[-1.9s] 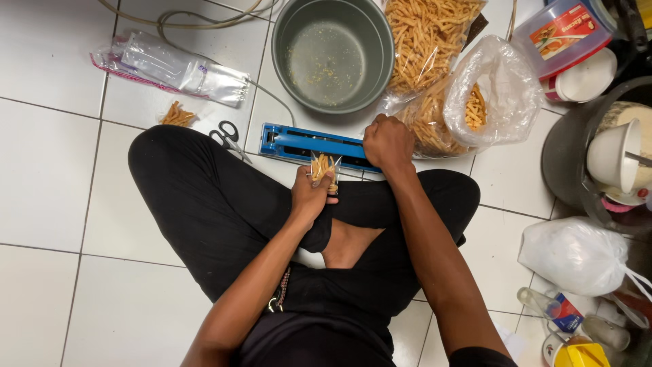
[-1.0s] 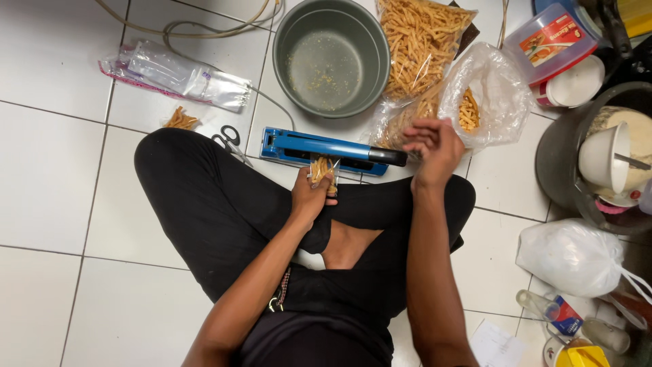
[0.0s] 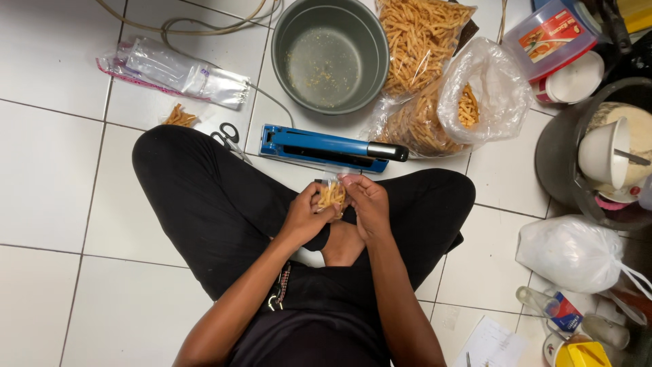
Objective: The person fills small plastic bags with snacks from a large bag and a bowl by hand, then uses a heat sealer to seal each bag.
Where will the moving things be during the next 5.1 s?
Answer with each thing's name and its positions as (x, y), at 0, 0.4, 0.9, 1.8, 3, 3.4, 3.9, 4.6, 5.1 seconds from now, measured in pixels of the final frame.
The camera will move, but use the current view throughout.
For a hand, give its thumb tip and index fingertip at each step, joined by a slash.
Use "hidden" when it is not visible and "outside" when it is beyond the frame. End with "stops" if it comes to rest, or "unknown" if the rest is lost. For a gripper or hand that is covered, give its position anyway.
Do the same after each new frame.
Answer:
small filled snack packet: (330, 196) (331, 208) (169, 86) hidden (175, 119) stops
handful of snack sticks: hidden hidden hidden hidden (474, 105) (485, 89) (322, 82) stops
left hand: (338, 206)/(331, 191) (330, 199)/(329, 197) (159, 78)/(160, 76) (248, 99)/(244, 93) (251, 108)/(249, 108) (253, 106)/(249, 110) (251, 108)/(249, 108) (172, 86)/(183, 57) (224, 100)/(213, 85)
right hand: (347, 178)/(343, 178) (333, 203)/(336, 199) (388, 182)/(376, 186) (460, 116)/(459, 112) (478, 102)/(485, 89) (496, 91)/(502, 82) (337, 67)/(338, 54) (498, 96)/(490, 90) (414, 175)/(404, 176)

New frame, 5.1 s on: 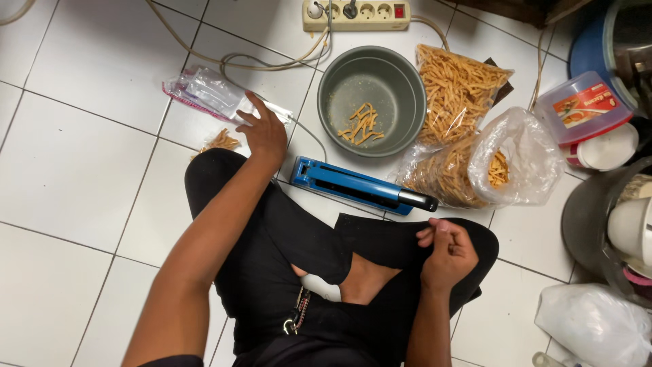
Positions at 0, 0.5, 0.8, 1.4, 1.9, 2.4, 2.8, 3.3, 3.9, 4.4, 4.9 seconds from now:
small clear plastic bag: hidden hidden hidden (266, 115) (343, 196) (340, 204) (357, 209) (350, 215) (362, 229) (356, 234) (353, 247)
left hand: (270, 128)/(261, 113) (263, 107)/(232, 94) (249, 111)/(241, 106) (266, 111)/(265, 109) (346, 193)/(335, 193) (347, 218)/(345, 212) (353, 216)/(352, 215) (354, 227)/(345, 239) (368, 252)/(353, 233) (342, 238)/(366, 205) (335, 200)/(356, 201)
right hand: (444, 223)/(434, 222) (446, 225)/(436, 224) (441, 231)/(431, 229) (423, 236)/(415, 234) (335, 212)/(354, 188) (349, 221)/(352, 207) (372, 219)/(372, 212) (358, 224)/(359, 206) (368, 219)/(366, 216) (359, 234)/(356, 239) (368, 234)/(365, 227)

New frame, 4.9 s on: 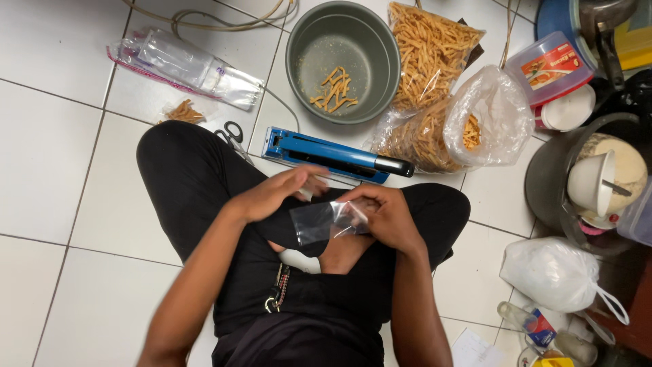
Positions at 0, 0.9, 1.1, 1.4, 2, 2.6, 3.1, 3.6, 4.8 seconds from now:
small clear plastic bag: (326, 220) (339, 169) (333, 185) (321, 202) (324, 188) (322, 186) (319, 172) (317, 181) (309, 192)
left hand: (305, 172)/(328, 172) (277, 162)/(346, 117) (243, 149)/(354, 121) (347, 193)/(362, 212) (342, 191)/(356, 186) (344, 184)/(356, 181) (338, 173)/(353, 167) (337, 182)/(354, 168) (337, 190)/(351, 184)
right hand: (341, 206)/(338, 198) (371, 163)/(373, 155) (365, 169)/(362, 160) (346, 181)/(334, 176) (375, 116)/(369, 108) (341, 88)/(344, 83) (359, 83)/(365, 82) (340, 156)/(342, 152) (357, 93)/(350, 81)

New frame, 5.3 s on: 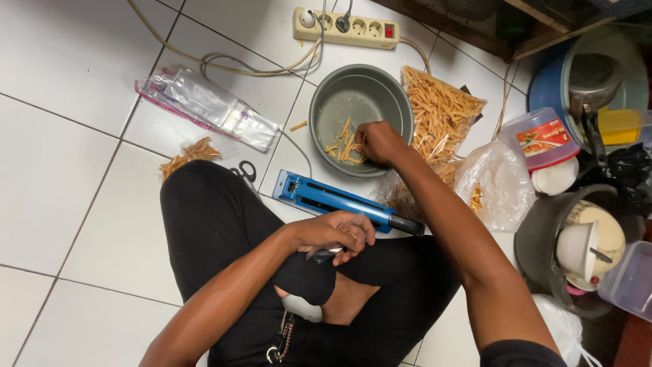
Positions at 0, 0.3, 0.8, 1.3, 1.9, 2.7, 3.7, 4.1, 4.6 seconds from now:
small clear plastic bag: (331, 243) (332, 240) (334, 230) (332, 234) (333, 237) (327, 241) (349, 224) (343, 221) (339, 209)
few snack sticks: hidden (363, 149) (372, 197) (395, 217) (362, 218) (324, 239) (350, 220) (339, 222) (336, 212)
left hand: (362, 247)/(373, 242) (361, 244)/(372, 237) (357, 232)/(368, 222) (355, 236)/(367, 226) (360, 224)/(372, 229) (365, 219)/(369, 226) (358, 227)/(379, 210) (347, 194)/(378, 209) (345, 188)/(380, 198)
right hand: (358, 151)/(361, 146) (361, 151)/(366, 148) (368, 192)/(377, 182) (381, 214)/(388, 207) (371, 216)/(367, 213) (352, 231)/(352, 226) (364, 230)/(360, 221) (365, 210)/(360, 213) (357, 149)/(353, 137)

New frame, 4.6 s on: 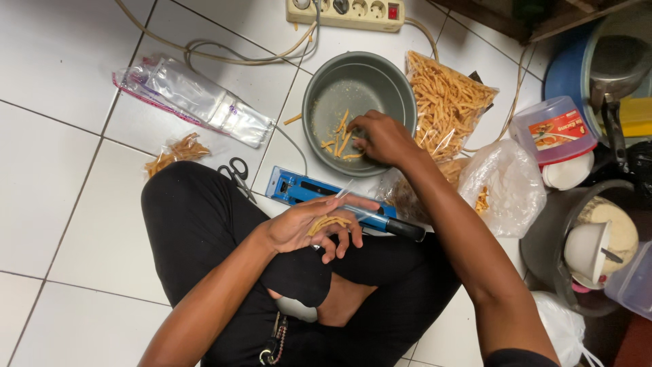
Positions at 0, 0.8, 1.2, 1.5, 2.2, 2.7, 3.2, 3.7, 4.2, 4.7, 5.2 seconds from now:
long snack stick: hidden (392, 179) (391, 207) (390, 204) (374, 219) (356, 227) (346, 219) (346, 216) (338, 217) (343, 215) (346, 216)
left hand: (338, 199)/(376, 206) (334, 197)/(373, 202) (338, 202)/(373, 207) (340, 205)/(375, 210) (349, 213)/(378, 221) (348, 211)/(375, 219) (347, 213)/(380, 218) (346, 208)/(376, 215) (342, 205)/(376, 213) (346, 224)/(374, 218) (349, 231)/(379, 226)
right hand: (355, 146)/(351, 133) (414, 193)/(419, 180) (417, 216)/(417, 204) (417, 215)/(417, 204) (397, 225)/(395, 215) (371, 228)/(366, 211) (404, 189)/(413, 168) (387, 204)/(399, 190) (382, 216)/(376, 201) (372, 237)/(359, 229) (349, 132)/(348, 118)

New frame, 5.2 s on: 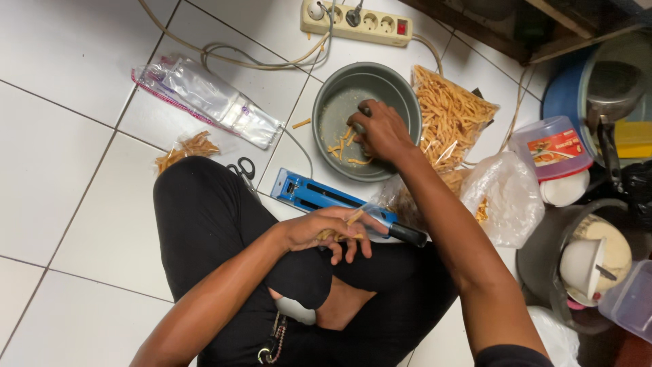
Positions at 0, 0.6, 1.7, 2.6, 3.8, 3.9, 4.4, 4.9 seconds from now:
small clear plastic bag: (341, 227) (341, 225) (337, 221) (360, 262) (361, 288) (358, 284) (361, 286) (364, 292)
few snack sticks: (330, 234) (329, 231) (327, 227) hidden (347, 292) (348, 292) (346, 290) (354, 294)
long snack stick: (352, 218) (351, 212) (350, 208) (361, 256) (362, 282) (363, 280) (355, 282) hidden
left hand: (355, 232)/(384, 230) (352, 226)/(383, 221) (350, 222)/(381, 217) (364, 278)/(387, 257) (371, 273)/(389, 283) (371, 271)/(391, 278) (367, 269)/(385, 277) (376, 277)/(390, 282)
right hand: (355, 140)/(356, 126) (363, 147)/(370, 143) (361, 151)/(364, 146) (409, 270)/(413, 265) (405, 280)/(390, 274) (411, 283)/(400, 268) (377, 304)/(382, 274) (384, 289)/(381, 280)

